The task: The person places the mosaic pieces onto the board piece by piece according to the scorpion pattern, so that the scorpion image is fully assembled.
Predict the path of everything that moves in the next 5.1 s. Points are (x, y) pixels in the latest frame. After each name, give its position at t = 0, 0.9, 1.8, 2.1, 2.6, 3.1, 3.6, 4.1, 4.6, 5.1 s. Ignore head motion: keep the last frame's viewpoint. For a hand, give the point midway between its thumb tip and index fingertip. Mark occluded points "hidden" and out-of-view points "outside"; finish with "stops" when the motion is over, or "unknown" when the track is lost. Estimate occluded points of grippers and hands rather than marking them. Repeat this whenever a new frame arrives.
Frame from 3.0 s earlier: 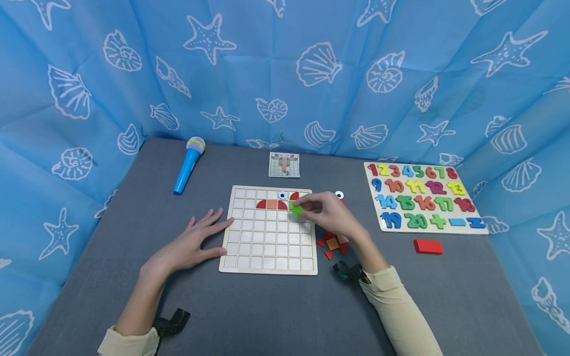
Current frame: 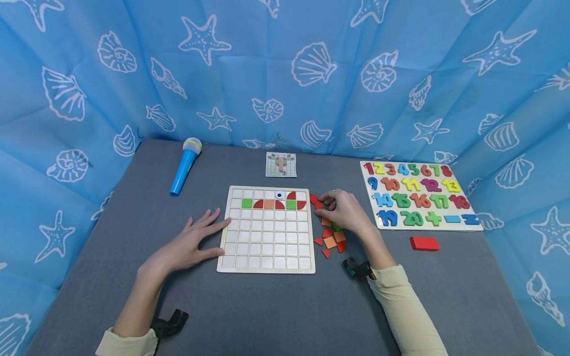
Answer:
red quarter-circle tile: (319, 206) (310, 200) (255, 193) (248, 192) stops
red quarter-circle tile: (313, 199) (313, 199) (313, 199) (313, 199) (313, 199) (313, 199) (313, 197) (313, 195) (315, 194) (301, 191)
right hand: (323, 207) (314, 200) (259, 187) (251, 189) (250, 193) (262, 192) (299, 192) (317, 195) (321, 194) (306, 190)

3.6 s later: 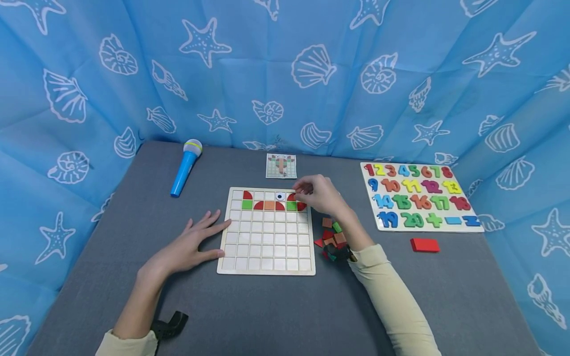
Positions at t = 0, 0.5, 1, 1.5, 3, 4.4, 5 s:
red quarter-circle tile: (313, 197) (313, 196) (315, 196) (301, 192) (235, 202) stops
right hand: (299, 194) (318, 196) (322, 196) (306, 191) (239, 201) (237, 206) (253, 207)

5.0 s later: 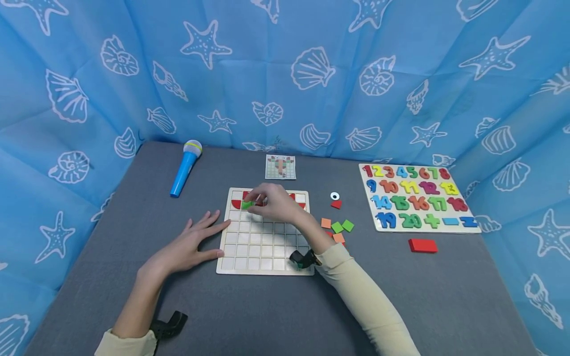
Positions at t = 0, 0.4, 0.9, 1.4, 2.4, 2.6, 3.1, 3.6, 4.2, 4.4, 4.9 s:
green square tile: (337, 227) (337, 227) (337, 226) (337, 226) (299, 214) (284, 213) (260, 214) stops
right hand: (252, 207) (288, 214) (334, 222) (341, 226) (304, 214) (289, 213) (265, 217) (265, 217) (303, 225) (321, 229) (350, 227)

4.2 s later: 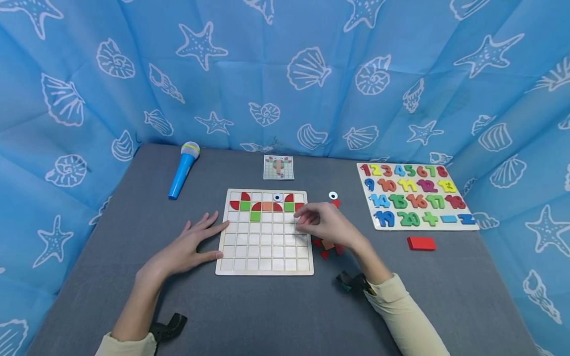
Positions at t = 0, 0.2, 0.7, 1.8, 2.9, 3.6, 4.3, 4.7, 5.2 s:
green square tile: (346, 226) (346, 226) (346, 225) (304, 219) (278, 217) stops
round white eye tile: (333, 195) (333, 195) (333, 195) (333, 195) (333, 195) (332, 195) (330, 195) (311, 192) (273, 195)
right hand: (302, 225) (319, 229) (348, 226) (312, 220) (286, 219) (330, 196) (333, 195) (314, 192) (276, 197)

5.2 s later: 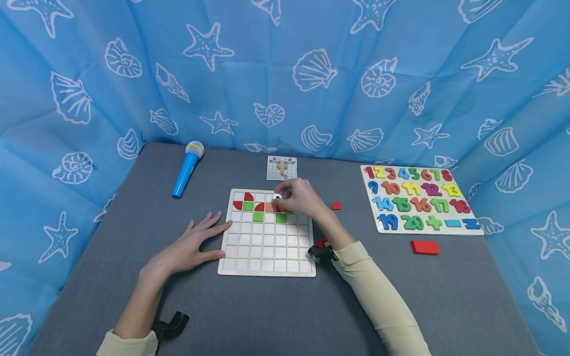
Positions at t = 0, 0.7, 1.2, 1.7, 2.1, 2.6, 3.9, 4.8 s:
round white eye tile: (277, 196) (262, 196) stops
red quarter-circle tile: (337, 206) (337, 206) (337, 206) (337, 206) (337, 206) (337, 206) (317, 220) (281, 226)
right hand: (280, 198) (263, 196) (263, 197) (275, 200) (306, 207) (340, 205) (318, 223) (282, 231)

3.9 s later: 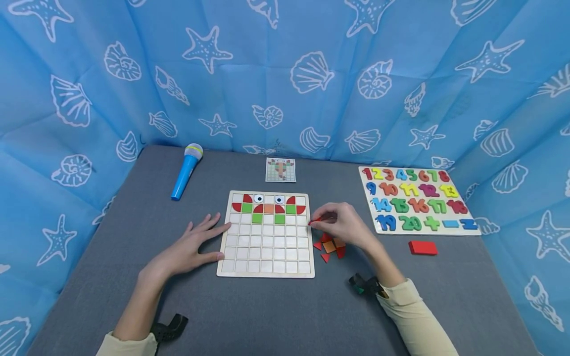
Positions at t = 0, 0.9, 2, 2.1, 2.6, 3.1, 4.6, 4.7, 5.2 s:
red quarter-circle tile: (315, 221) (280, 227) (279, 229) (279, 229) (279, 229) (279, 229) hidden hidden hidden
red quarter-circle tile: (326, 238) hidden hidden hidden (327, 236) (328, 236) (259, 229) stops
right hand: (317, 224) (281, 232) (294, 231) (301, 232) (328, 237) (330, 239) (266, 225) (263, 225) (258, 230)

